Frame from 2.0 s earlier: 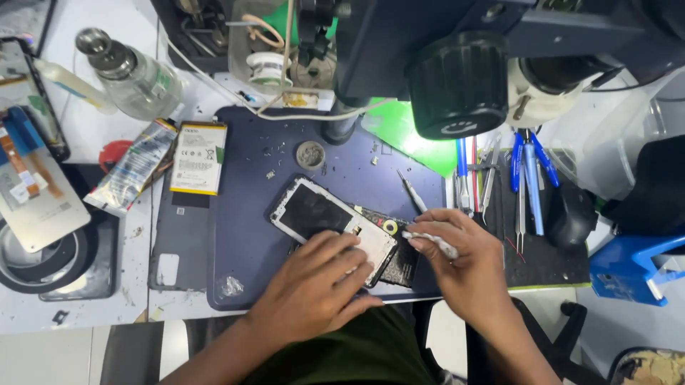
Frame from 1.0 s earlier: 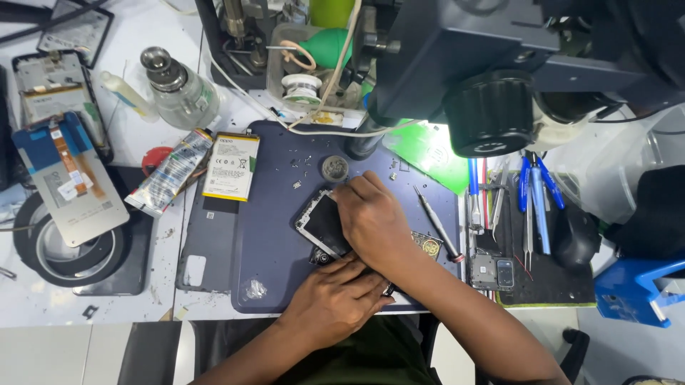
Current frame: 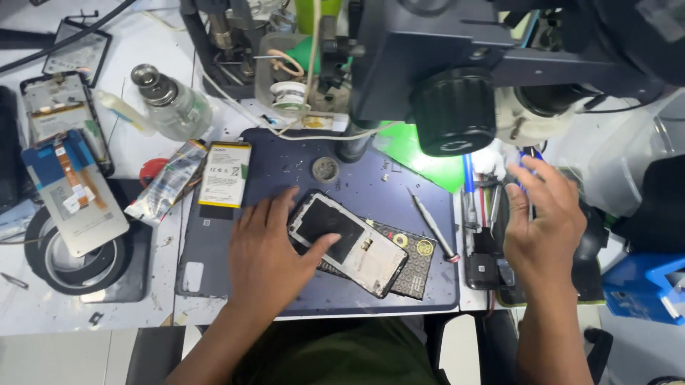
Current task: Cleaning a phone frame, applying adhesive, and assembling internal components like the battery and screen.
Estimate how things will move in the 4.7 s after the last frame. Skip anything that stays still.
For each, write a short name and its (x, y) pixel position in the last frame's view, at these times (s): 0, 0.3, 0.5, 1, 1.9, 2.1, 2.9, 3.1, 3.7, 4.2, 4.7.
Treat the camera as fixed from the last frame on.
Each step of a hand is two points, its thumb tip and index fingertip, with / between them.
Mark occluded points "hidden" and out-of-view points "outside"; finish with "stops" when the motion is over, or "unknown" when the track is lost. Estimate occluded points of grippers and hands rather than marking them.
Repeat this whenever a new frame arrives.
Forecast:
phone frame with silver plate: (348, 244) (354, 251) (366, 252) (364, 238) (356, 243) (347, 244) (351, 242) (369, 262) (359, 233) (349, 240) (346, 254)
left hand: (336, 234)/(297, 192) (331, 243)/(307, 218) (339, 240)/(318, 221) (342, 252)/(324, 230) (338, 255)/(314, 236) (332, 256)/(307, 238) (328, 253)/(305, 235) (344, 257)/(329, 234) (335, 248)/(312, 228) (358, 262)/(340, 254) (367, 257)/(364, 252)
right hand: (513, 185)/(513, 167) (531, 209)/(525, 235) (520, 221)/(517, 209) (347, 332)/(358, 237) (353, 306)/(391, 215) (358, 298)/(406, 211) (419, 245)/(450, 205) (449, 243)/(455, 256) (481, 218)/(481, 225) (382, 288)/(380, 243) (386, 261)/(386, 253)

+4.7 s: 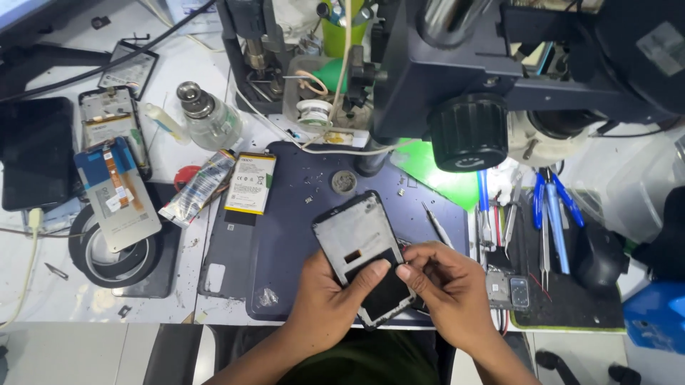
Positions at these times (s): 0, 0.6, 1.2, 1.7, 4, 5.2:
phone frame with silver plate: (363, 258) (378, 279) (379, 264) (369, 269) (390, 254) (390, 254)
LCD screen box: (205, 0) (205, 0) (205, 0) (205, 0) outside (67, 149)
left hand: (381, 263)/(379, 258) (397, 284)/(394, 258) (395, 287)/(384, 279) (391, 280)/(375, 279) outside (163, 119)/(46, 29)
right hand: (399, 269)/(399, 261) (429, 204)/(416, 223) (411, 241)/(417, 211) (404, 255)/(401, 240) unknown

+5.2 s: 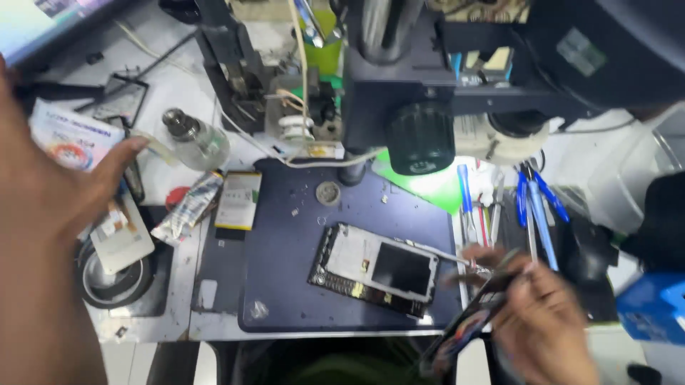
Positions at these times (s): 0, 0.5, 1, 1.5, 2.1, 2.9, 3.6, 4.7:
phone frame with silver plate: (381, 265) (402, 267) (339, 263) (332, 256) (349, 257) (344, 255) (349, 270) (351, 278)
new LCD screen with printed film: (473, 312) (428, 330) (468, 292) (383, 279) (372, 278) (359, 267) (350, 270) hidden
left hand: (144, 147)/(26, 75) (385, 282)/(389, 249) (337, 248)/(354, 243) (329, 261)/(336, 216) (363, 280)/(360, 220) (356, 279)/(364, 222) (338, 255)/(346, 230) (305, 241)/(366, 223)
right hand: (518, 283)/(499, 273) (426, 372)/(414, 323) (494, 273)/(426, 260) (382, 306)/(379, 242) (365, 308)/(367, 230) (350, 324)/(363, 243) (365, 303)/(361, 264) (347, 354)/(365, 303)

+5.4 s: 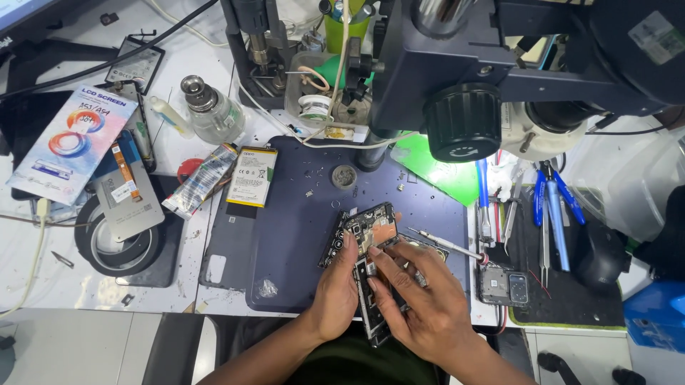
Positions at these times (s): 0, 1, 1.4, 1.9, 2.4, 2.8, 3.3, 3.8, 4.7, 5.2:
phone frame with silver plate: (371, 267) (378, 277) (365, 303) (334, 270) (369, 252) (370, 260) (374, 258) (377, 270) (387, 265) (376, 262)
white battery with yellow edges: (252, 176) (252, 176) (252, 176) (252, 176) (252, 176) (251, 173) (230, 180) (372, 262) (405, 270) (392, 264)
black OG Plus package: (385, 251) (385, 251) (385, 251) (396, 262) (382, 251) (369, 241) stops
left hand: (347, 231)/(401, 219) (356, 235)/(404, 229) (344, 247)/(379, 248) (293, 218)/(359, 214) (320, 240)/(352, 208) (255, 186)/(220, 169) (217, 184)/(217, 180) (372, 279)/(367, 251) (373, 270)/(354, 237) (372, 267)/(355, 237)
right hand: (375, 280)/(375, 251) (368, 300)/(372, 262) (368, 330)/(373, 276) (392, 295)/(404, 241) (366, 296)/(392, 229) (379, 302)/(385, 233) (387, 305)/(386, 240) (369, 307)/(391, 251) (411, 311)/(416, 259) (382, 294)/(377, 248)

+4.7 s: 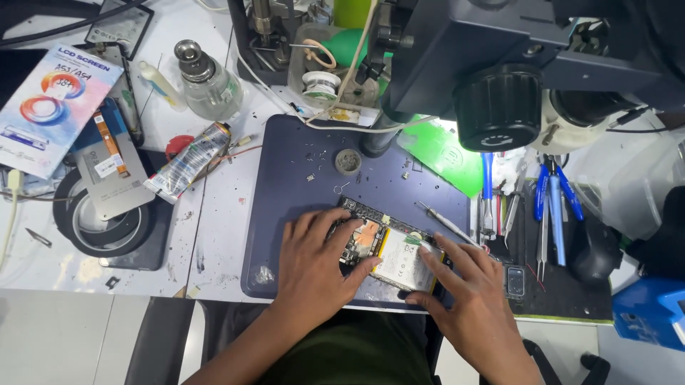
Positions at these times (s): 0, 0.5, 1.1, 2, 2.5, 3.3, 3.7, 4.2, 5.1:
phone frame with silver plate: (391, 255) (381, 252) (380, 250) (385, 250) (386, 244) (385, 227) (395, 212) (375, 239) (380, 244)
new LCD screen with printed film: hidden hidden hidden hidden hidden hidden (393, 218) (368, 238) (374, 243)
white battery with yellow edges: (407, 260) (397, 253) (398, 254) (400, 256) (405, 247) (402, 229) hidden hidden hidden
left hand: (378, 259)/(359, 225) (377, 257)/(360, 226) (373, 258)/(362, 226) (368, 285)/(360, 226) (371, 268)/(367, 213) (351, 228)/(369, 208) (376, 207)/(359, 178) (368, 218)/(377, 208) (378, 223)/(383, 212)
right hand: (412, 301)/(420, 249) (386, 284)/(383, 238) (376, 287)/(379, 236) (391, 290)/(395, 258) (394, 279)/(400, 249) (403, 265)/(406, 234) (428, 239)/(429, 213) (396, 252)/(390, 240) (400, 254)/(394, 244)

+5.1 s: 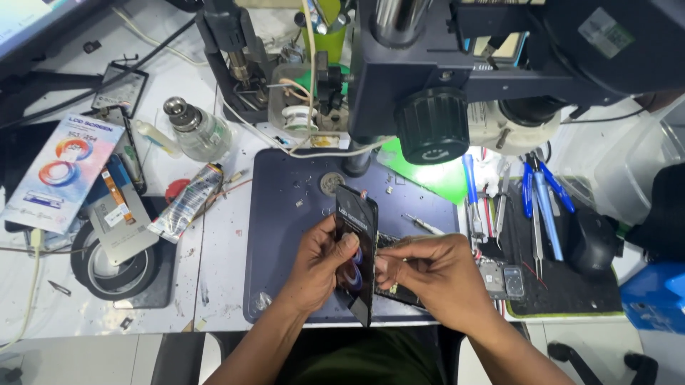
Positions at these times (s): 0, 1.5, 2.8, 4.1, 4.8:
phone frame with silver plate: (362, 257) (366, 254) (366, 258) (378, 256) (393, 237)
new LCD screen with printed film: (355, 257) (359, 254) (360, 258) (378, 256) (393, 237)
left hand: (357, 237)/(364, 226) (364, 238)/(366, 232) (364, 240)/(366, 236) (351, 239)/(353, 247) (379, 275)/(352, 301)
right hand: (378, 265)/(374, 255) (383, 263)/(378, 259) (384, 265)/(378, 263) (395, 271)/(382, 245) (407, 254)/(395, 235)

